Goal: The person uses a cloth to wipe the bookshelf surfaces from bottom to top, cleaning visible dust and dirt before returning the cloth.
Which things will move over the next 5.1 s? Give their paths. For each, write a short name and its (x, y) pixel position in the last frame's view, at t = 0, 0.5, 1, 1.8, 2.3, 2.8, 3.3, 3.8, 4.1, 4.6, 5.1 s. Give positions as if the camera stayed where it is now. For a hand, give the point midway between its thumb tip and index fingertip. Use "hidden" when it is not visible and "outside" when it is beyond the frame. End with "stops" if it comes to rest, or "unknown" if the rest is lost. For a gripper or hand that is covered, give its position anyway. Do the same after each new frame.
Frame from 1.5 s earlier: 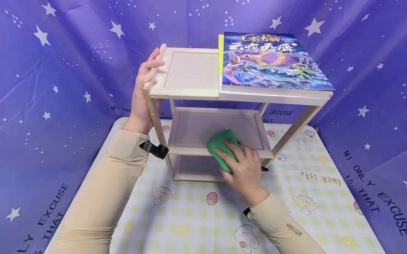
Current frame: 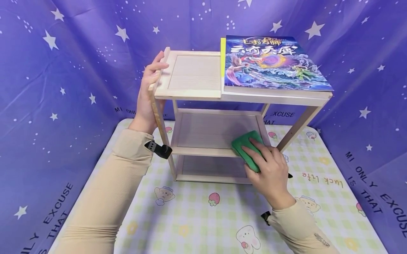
green cleaning cloth: (249, 148) (242, 148) (226, 143) (192, 129) (183, 100) (183, 91) (177, 88) (177, 74) (180, 128) (177, 115) (178, 115)
left hand: (169, 68) (169, 68) (169, 68) (168, 68) (167, 69) (168, 68) (169, 68) (168, 69) (166, 69) (166, 60) (167, 62)
right hand: (252, 154) (248, 152) (232, 149) (195, 140) (178, 109) (170, 95) (174, 90) (179, 89) (178, 83) (176, 68) (178, 73)

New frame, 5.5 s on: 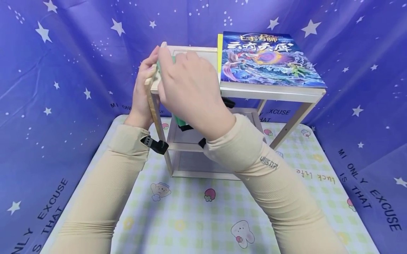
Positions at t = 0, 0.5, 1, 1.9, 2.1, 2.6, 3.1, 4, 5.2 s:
green cleaning cloth: (180, 121) (178, 68) (172, 57) (175, 100) (174, 98) (173, 92) (172, 92) (173, 93) (182, 57)
right hand: (174, 68) (173, 76) (176, 77) (176, 54) (176, 52) (174, 46) (176, 53) (178, 52) (175, 66)

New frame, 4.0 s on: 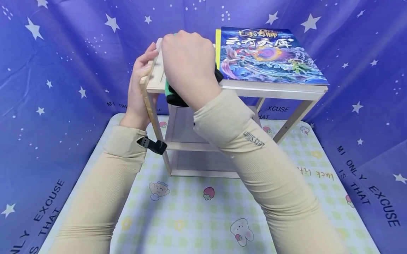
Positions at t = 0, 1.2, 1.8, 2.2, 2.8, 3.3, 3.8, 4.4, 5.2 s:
green cleaning cloth: (170, 92) (179, 54) (170, 61) (172, 69) (172, 78) (177, 91) (193, 123) (227, 143) (321, 140)
right hand: (175, 49) (171, 63) (161, 70) (162, 85) (167, 95) (172, 111) (201, 141) (239, 153) (332, 150)

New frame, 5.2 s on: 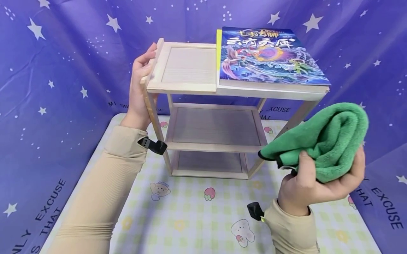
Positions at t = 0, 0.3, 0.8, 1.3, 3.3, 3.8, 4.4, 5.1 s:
green cleaning cloth: (323, 141) (322, 122) (313, 123) (315, 115) hidden hidden (274, 138) (276, 141)
right hand: (334, 151) (339, 129) (342, 120) (345, 102) unknown

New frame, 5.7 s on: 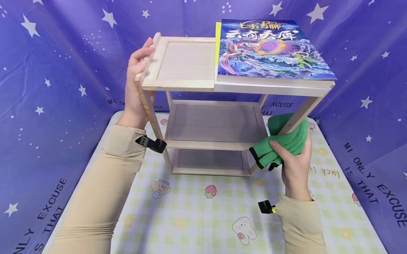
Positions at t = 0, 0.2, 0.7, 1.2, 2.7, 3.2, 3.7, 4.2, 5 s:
green cleaning cloth: (282, 140) (281, 139) (283, 136) (298, 124) (288, 132) (279, 142) (272, 151) (271, 155) (268, 152)
left hand: (155, 55) (157, 56) (157, 57) (157, 53) (164, 58) (161, 58) stops
right hand: (291, 132) (288, 132) (293, 127) (308, 112) (305, 118) (297, 131) (290, 142) (287, 147) (278, 145)

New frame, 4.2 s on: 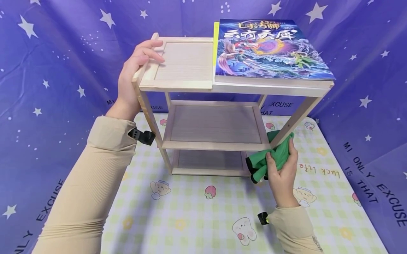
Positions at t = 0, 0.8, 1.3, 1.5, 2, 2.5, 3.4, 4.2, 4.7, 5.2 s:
green cleaning cloth: (270, 155) (267, 153) (262, 157) (260, 160) (255, 168) (252, 169) (251, 170) (257, 167) (264, 156) (264, 155)
right hand: (286, 148) (277, 145) (273, 150) (270, 153) (264, 157) (260, 163) (261, 166) (269, 159) (276, 148) (278, 144)

